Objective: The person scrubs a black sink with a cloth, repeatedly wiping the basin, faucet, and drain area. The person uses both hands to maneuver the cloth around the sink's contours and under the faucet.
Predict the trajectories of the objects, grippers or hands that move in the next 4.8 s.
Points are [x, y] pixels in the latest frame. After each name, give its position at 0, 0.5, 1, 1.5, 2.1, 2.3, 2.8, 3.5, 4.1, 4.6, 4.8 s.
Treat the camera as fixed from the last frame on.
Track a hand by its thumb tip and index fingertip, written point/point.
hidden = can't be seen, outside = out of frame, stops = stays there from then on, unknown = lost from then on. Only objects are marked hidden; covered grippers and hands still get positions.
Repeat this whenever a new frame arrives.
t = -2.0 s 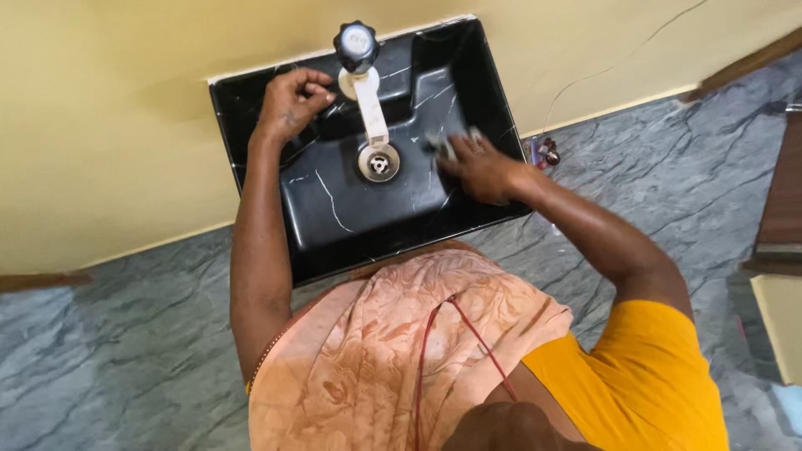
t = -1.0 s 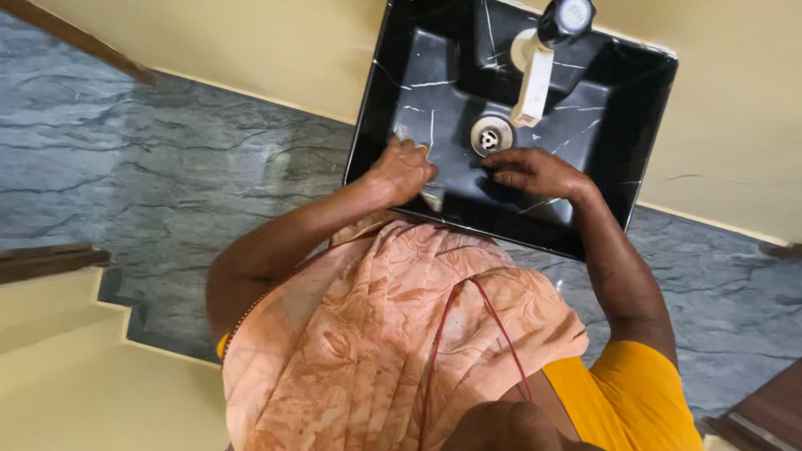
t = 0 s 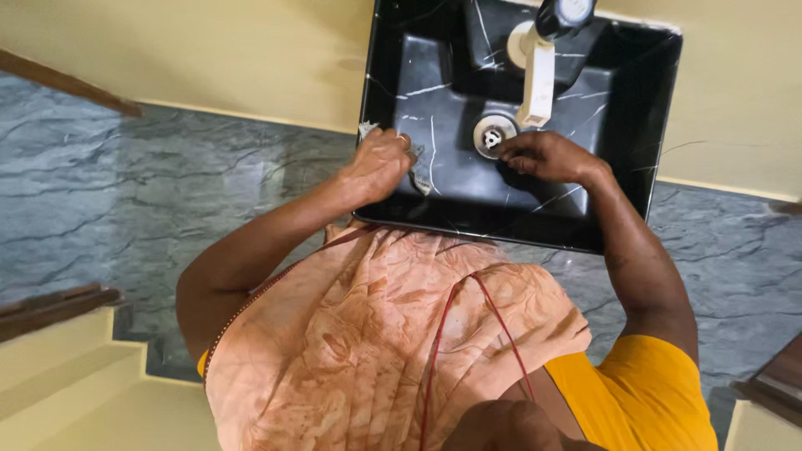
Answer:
gray cleaning cloth: [399, 158] [416, 59] [397, 179] [469, 195] [477, 165] [445, 179] [542, 120] [553, 161] [558, 168] [569, 159] [509, 177]
left hand: [406, 173]/[406, 170] [440, 45]/[443, 36] [398, 190]/[408, 189] [481, 202]/[485, 200] [480, 142]/[488, 121] [457, 87]/[453, 68] [463, 100]/[458, 83] [467, 103]/[460, 88] [468, 116]/[464, 98] [469, 123]/[466, 105] [468, 115]/[466, 96]
right hand: [511, 166]/[496, 152] [508, 155]/[501, 147] [512, 154]/[504, 145] [505, 155]/[498, 146] [502, 146]/[496, 132] [468, 194]/[456, 161] [541, 125]/[545, 122] [560, 171]/[572, 162] [557, 162]/[549, 142] [576, 175]/[559, 148] [521, 195]/[504, 176]

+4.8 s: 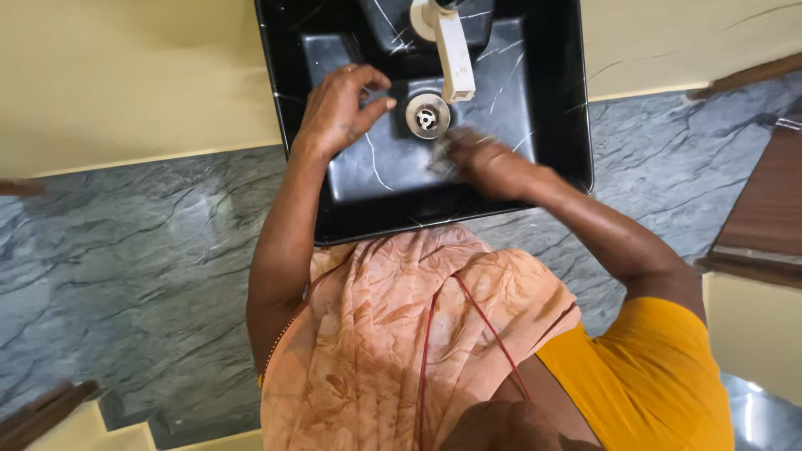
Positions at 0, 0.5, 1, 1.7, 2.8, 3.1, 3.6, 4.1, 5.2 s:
gray cleaning cloth: [451, 155] [363, 86] [414, 102] outside [420, 74] [403, 73] [430, 109] outside [447, 27]
left hand: [392, 105]/[385, 85] [371, 58]/[359, 49] [407, 125]/[396, 74] [398, 39]/outside [407, 93]/[413, 65] [401, 100]/[400, 68] [398, 88]/[400, 75] [398, 36]/[395, 30] [423, 69]/[408, 45]
right hand: [467, 171]/[446, 155] [346, 124]/[328, 110] [416, 113]/[413, 77] [410, 155]/[392, 140] [402, 137]/[392, 124] [406, 111]/[403, 102] [431, 120]/[428, 81] [496, 17]/outside [444, 58]/[446, 35]

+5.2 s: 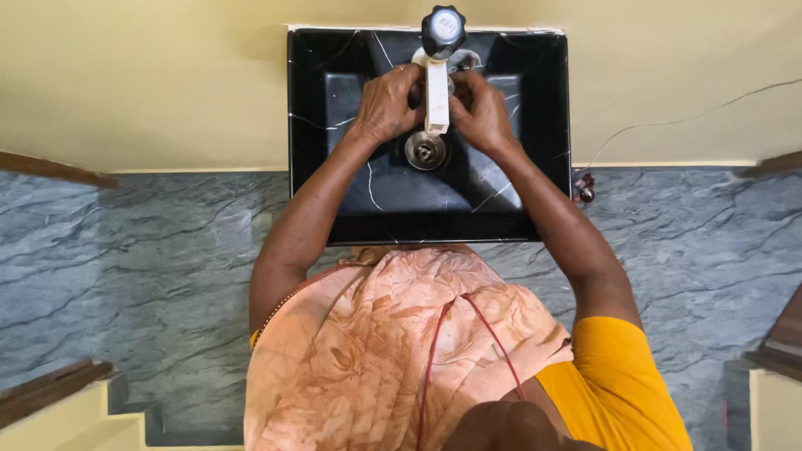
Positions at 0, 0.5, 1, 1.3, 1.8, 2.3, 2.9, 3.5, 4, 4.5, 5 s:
gray cleaning cloth: [454, 70] [399, 49] [403, 50] [405, 139] [503, 91] [499, 92] [503, 86] [501, 23] [502, 90] [513, 82] [493, 141]
left hand: [431, 104]/[419, 84] [390, 59]/[386, 38] [401, 61]/[402, 41] [400, 131]/[407, 113] [409, 106]/[416, 97] [384, 80]/[370, 65] [382, 111]/[370, 95] [384, 114]/[372, 102] stops
right hand: [450, 95]/[454, 77] [461, 109]/[455, 98] [460, 119]/[457, 100] [456, 128]/[450, 108] [510, 104]/[521, 72] [486, 117]/[497, 83] [499, 113]/[500, 73] [492, 54]/[492, 32] [496, 111]/[504, 100] [518, 86]/[542, 35] [490, 153]/[484, 137]

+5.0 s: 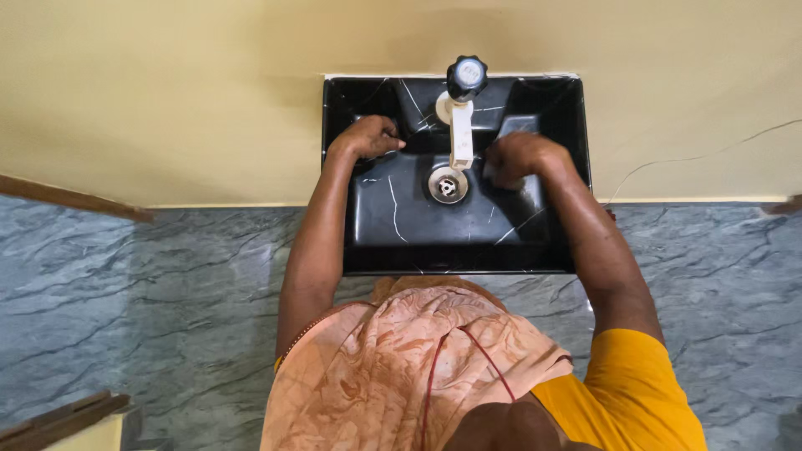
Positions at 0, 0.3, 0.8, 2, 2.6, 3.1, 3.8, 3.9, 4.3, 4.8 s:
gray cleaning cloth: [504, 173] [521, 130] [495, 77] [448, 130] [420, 105] [401, 100] [448, 125] [459, 131] [485, 97] [483, 109]
left hand: [402, 148]/[392, 141] [401, 146]/[393, 140] [402, 123]/[397, 113] [426, 120]/[421, 105] [405, 102]/[416, 79] [394, 106]/[395, 85] [428, 162]/[446, 140] [426, 154]/[439, 136] [411, 119]/[413, 105] [408, 119]/[411, 106]
right hand: [501, 184]/[496, 170] [527, 141]/[530, 129] [486, 112]/[485, 81] [478, 134]/[470, 110] [484, 124]/[474, 108] [485, 123]/[476, 110] [473, 158]/[466, 130] [479, 144]/[474, 124] [475, 116]/[480, 80] [486, 114]/[486, 94]

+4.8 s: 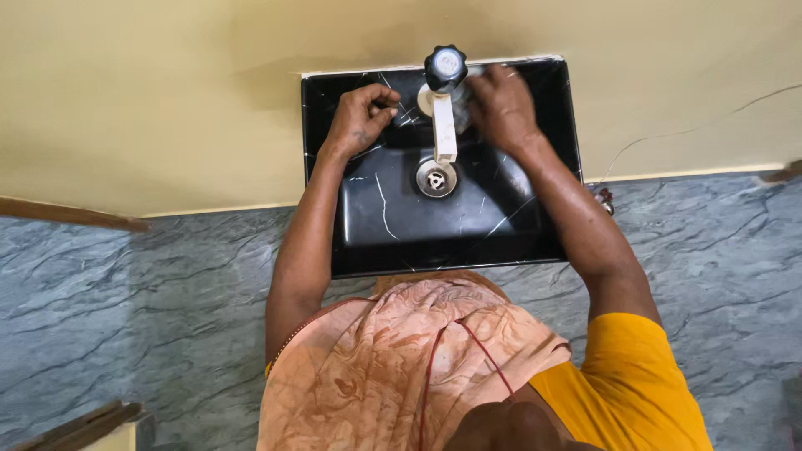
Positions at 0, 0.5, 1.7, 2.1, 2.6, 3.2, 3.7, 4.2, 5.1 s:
gray cleaning cloth: [469, 98] [419, 86] [424, 79] [418, 77] [411, 111] [466, 83] [463, 72] [488, 73] [473, 110]
left hand: [393, 113]/[395, 99] [392, 113]/[393, 99] [388, 114]/[393, 95] [387, 115]/[390, 103] [382, 112]/[386, 105] [390, 110]/[390, 99] [390, 112]/[392, 101] [392, 115]/[392, 103] [401, 128]/[400, 118]
right hand: [473, 103]/[471, 82] [444, 104]/[448, 54] [440, 96]/[444, 44] [429, 103]/[450, 52] [426, 158]/[422, 125] [475, 98]/[469, 78] [474, 89]/[469, 54] [496, 85]/[496, 67] [484, 127]/[484, 105]

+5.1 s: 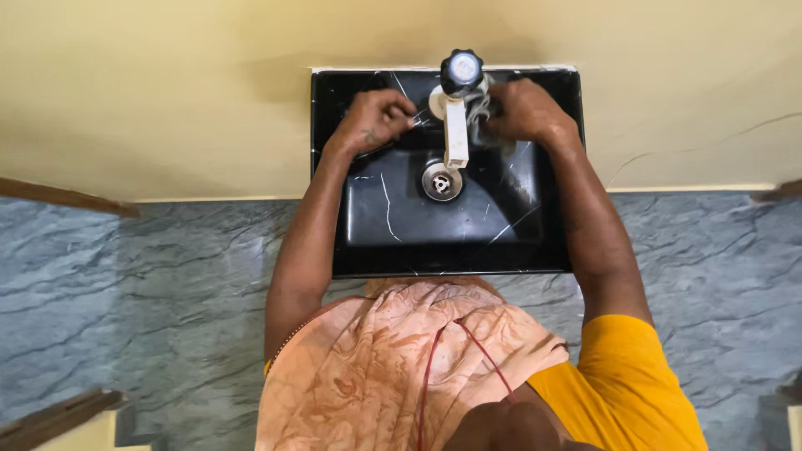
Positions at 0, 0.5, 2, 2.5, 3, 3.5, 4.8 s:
gray cleaning cloth: [484, 110] [417, 137] [410, 89] [425, 132] [380, 126] [397, 124] [392, 170]
left hand: [412, 125]/[411, 114] [411, 139]/[412, 126] [400, 117]/[400, 80] [417, 149]/[434, 132] [402, 155]/[394, 136] [389, 124]/[389, 111] [383, 167]/[389, 136]
right hand: [494, 127]/[495, 106] [465, 176]/[430, 134] [495, 107]/[483, 91] [497, 107]/[485, 93] [500, 106]/[491, 94] [505, 102]/[501, 93] [383, 206]/[379, 168]

